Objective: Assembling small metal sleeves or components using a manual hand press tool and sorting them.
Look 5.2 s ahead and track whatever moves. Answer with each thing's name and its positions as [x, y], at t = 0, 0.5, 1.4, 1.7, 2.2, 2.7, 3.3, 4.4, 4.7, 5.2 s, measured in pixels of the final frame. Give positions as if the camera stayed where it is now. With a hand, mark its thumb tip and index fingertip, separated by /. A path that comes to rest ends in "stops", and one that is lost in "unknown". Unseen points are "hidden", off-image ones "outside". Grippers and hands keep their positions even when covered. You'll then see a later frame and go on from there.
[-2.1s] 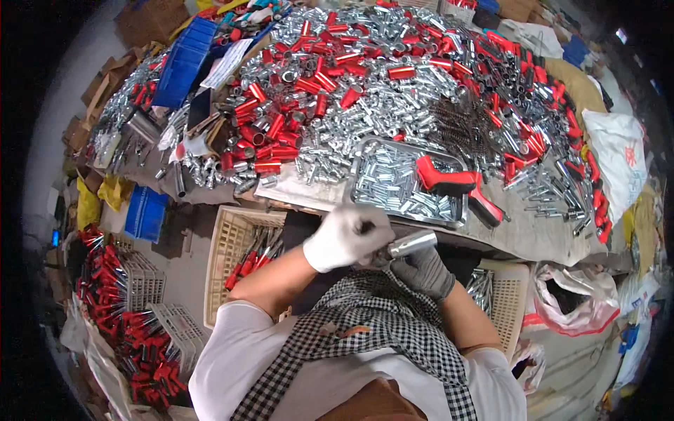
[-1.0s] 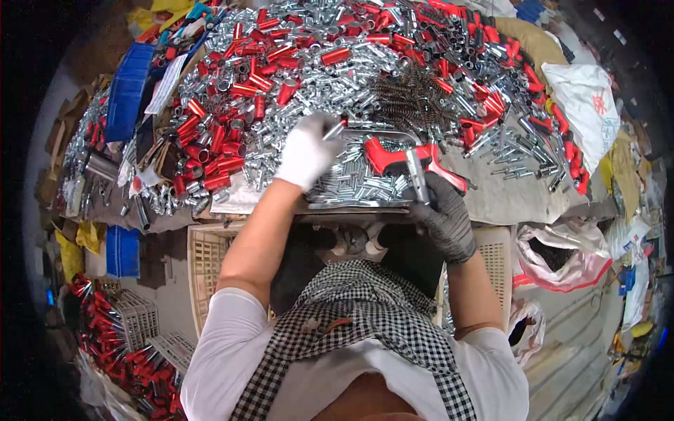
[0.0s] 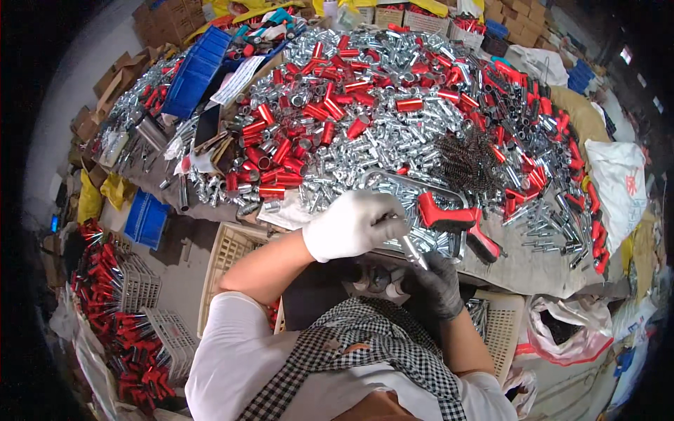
silver metal barrel: [415, 257] [414, 257] [420, 271] [416, 286] [449, 266] [468, 268] [443, 275] hidden hidden hidden
wide chrome outer tube: hidden hidden hidden hidden hidden hidden [397, 238] [419, 267] [417, 279] [406, 294]
left hand: [401, 231]/[401, 218] [354, 116]/[334, 105] [380, 265]/[392, 250] [395, 291]/[411, 283] [490, 217]/[513, 192] [509, 170]/[513, 157] [371, 244]/[390, 220] [409, 219]/[414, 213] [408, 264]/[408, 262] [391, 273]/[392, 275]
right hand: [414, 273]/[411, 265] [414, 275]/[414, 263] [422, 282]/[426, 266] [394, 297]/[407, 257] [450, 284]/[450, 268] [467, 285]/[471, 271] [442, 288]/[452, 271] [422, 286]/[428, 265] [405, 293]/[412, 271] [399, 305]/[412, 279]

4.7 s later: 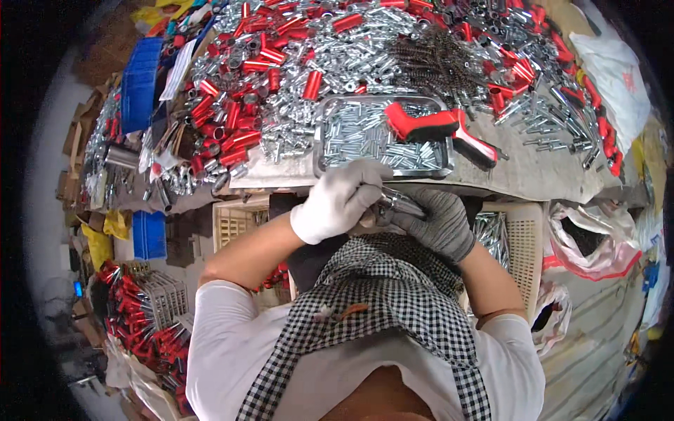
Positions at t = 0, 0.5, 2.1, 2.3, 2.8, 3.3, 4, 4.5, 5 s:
wide chrome outer tube: [400, 202] [392, 222] [395, 179] [380, 187] [368, 202] [365, 218] [362, 256] hidden hidden
red metal sleeve: [313, 85] [313, 85] [313, 90] [314, 120] [330, 152] [351, 183] [373, 211] [354, 192] [363, 209]
left hand: [381, 188]/[381, 185] [365, 202]/[367, 204] [306, 94]/[310, 74] [304, 124]/[312, 96] [323, 160]/[325, 123] [347, 191]/[354, 156] [378, 245]/[382, 237] [372, 220]/[372, 215] [367, 225]/[356, 212]
right hand: [392, 221]/[396, 195] [391, 236]/[395, 204] [406, 221]/[398, 193] [402, 228]/[384, 199] [384, 238]/[372, 216] [368, 237]/[353, 225] [432, 105]/[432, 95] [437, 103]/[441, 94] [394, 212]/[378, 192]

